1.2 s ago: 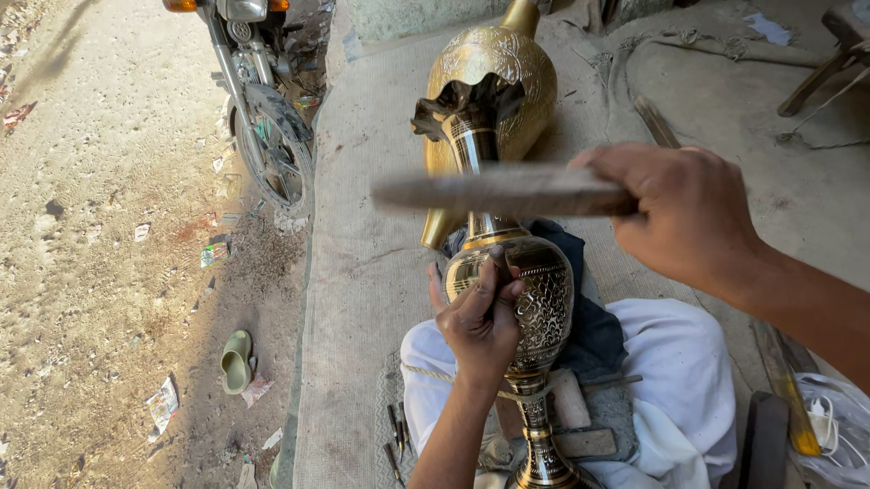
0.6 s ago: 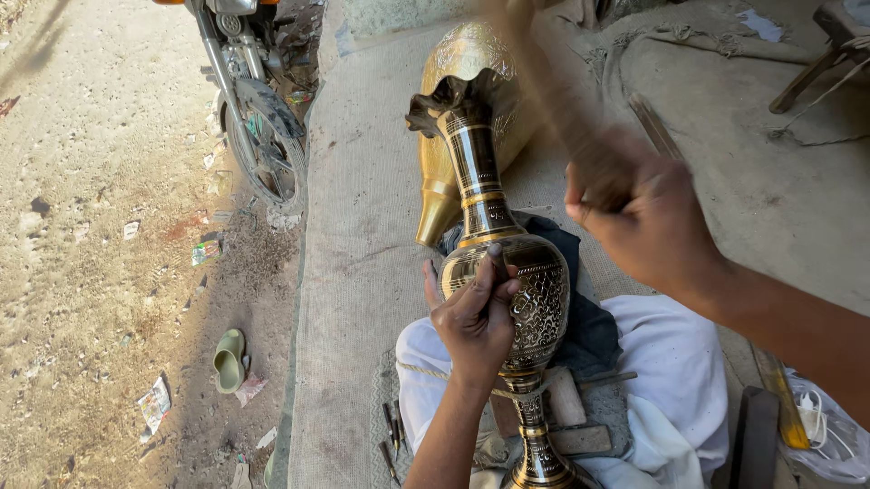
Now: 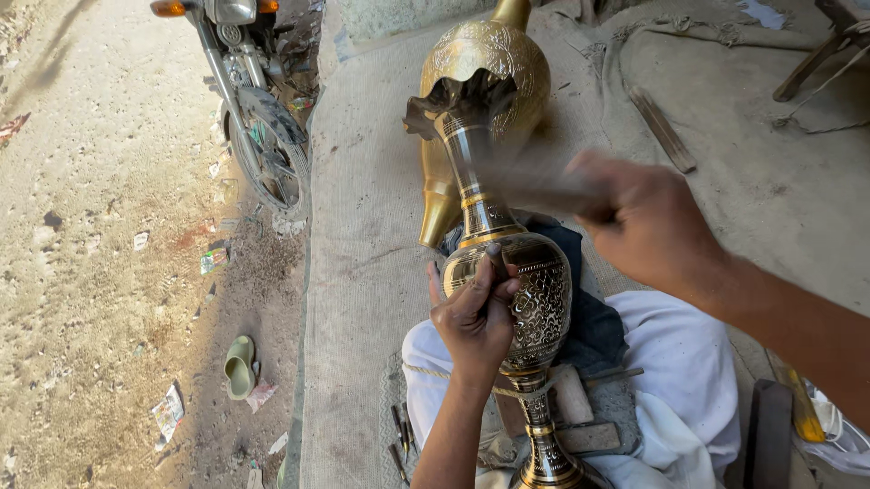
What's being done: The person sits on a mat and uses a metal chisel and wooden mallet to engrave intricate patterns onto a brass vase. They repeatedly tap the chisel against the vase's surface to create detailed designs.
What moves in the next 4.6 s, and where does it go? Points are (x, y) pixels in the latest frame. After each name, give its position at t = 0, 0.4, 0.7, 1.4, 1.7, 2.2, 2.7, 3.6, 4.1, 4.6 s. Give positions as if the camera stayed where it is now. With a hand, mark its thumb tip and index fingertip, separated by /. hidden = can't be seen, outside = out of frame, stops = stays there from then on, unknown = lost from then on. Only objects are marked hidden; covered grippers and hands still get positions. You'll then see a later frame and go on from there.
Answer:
wooden stick mallet: (551, 187) (554, 211) (587, 247) (602, 193) (645, 179) (607, 212) (573, 140) (565, 184) (570, 156) (564, 162)
left hand: (500, 282)/(500, 255) (500, 278)/(498, 253) (494, 285)/(490, 262) (498, 283)/(492, 256) (503, 274)/(510, 244) (511, 271)/(507, 237) (503, 272)/(495, 242) (505, 272)/(499, 240) (507, 269)/(503, 238) (509, 266)/(500, 236)
right hand: (582, 210)/(577, 188) (621, 230)/(585, 187) (623, 265)/(609, 218) (660, 248)/(644, 204) (696, 201)/(675, 154) (653, 233)/(628, 191) (595, 194)/(600, 185) (618, 200)/(597, 177) (602, 194)/(598, 168) (598, 198)/(588, 165)

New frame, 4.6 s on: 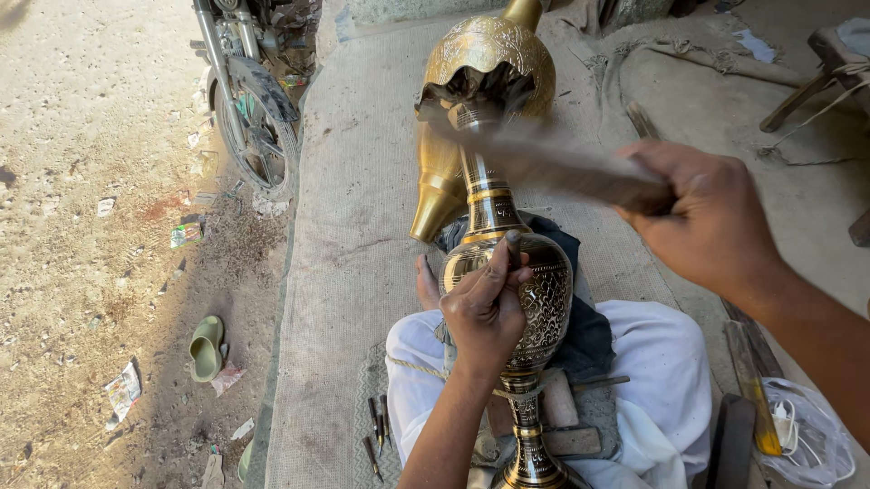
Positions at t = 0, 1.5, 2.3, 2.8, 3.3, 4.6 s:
wooden stick mallet: (585, 168) (627, 240) (588, 219) (574, 181) (585, 142) (602, 139)
left hand: (516, 268)/(512, 236) (505, 269)/(514, 230) (510, 262)/(522, 236) (497, 266)/(503, 231) (498, 267)/(503, 228) (505, 263)/(506, 228)
right hand: (615, 208)/(610, 174) (658, 254)/(637, 225) (631, 227)/(616, 207) (627, 201)/(609, 163) (614, 197)/(614, 172) (627, 206)/(639, 190)

